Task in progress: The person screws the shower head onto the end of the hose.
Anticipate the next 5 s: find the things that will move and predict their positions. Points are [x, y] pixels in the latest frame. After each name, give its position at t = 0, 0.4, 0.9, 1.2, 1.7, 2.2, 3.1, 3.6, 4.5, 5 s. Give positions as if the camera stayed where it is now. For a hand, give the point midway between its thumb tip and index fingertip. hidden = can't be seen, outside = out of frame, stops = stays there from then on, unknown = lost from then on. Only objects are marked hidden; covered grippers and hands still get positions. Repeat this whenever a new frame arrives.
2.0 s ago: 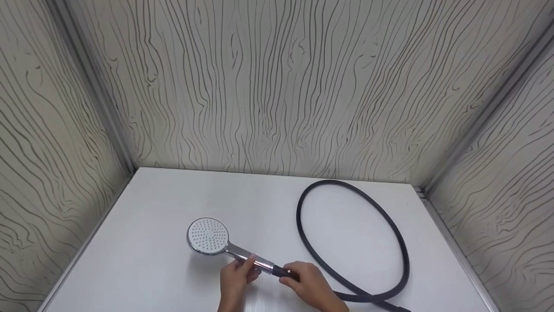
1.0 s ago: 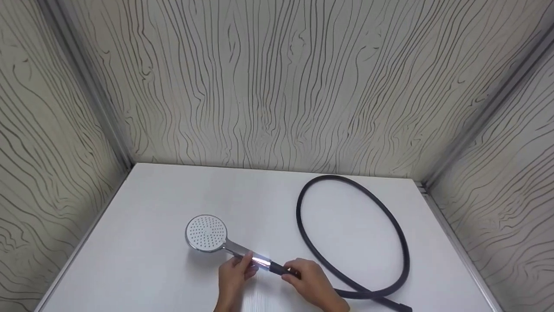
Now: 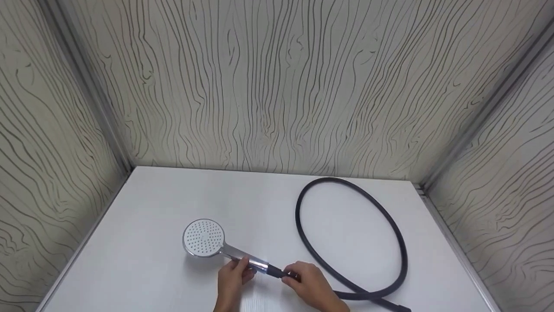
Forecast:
chrome shower head: [219, 246] [218, 250] [221, 246] [220, 246] [219, 246] [220, 246] [220, 253] [221, 259] [222, 264] [222, 265]
left hand: [255, 264] [252, 264] [255, 264] [256, 264] [257, 262] [257, 262] [255, 274] [254, 279] [255, 286] [254, 288]
right hand: [288, 285] [286, 285] [288, 287] [289, 286] [284, 285] [285, 286] [282, 291] [281, 294] stops

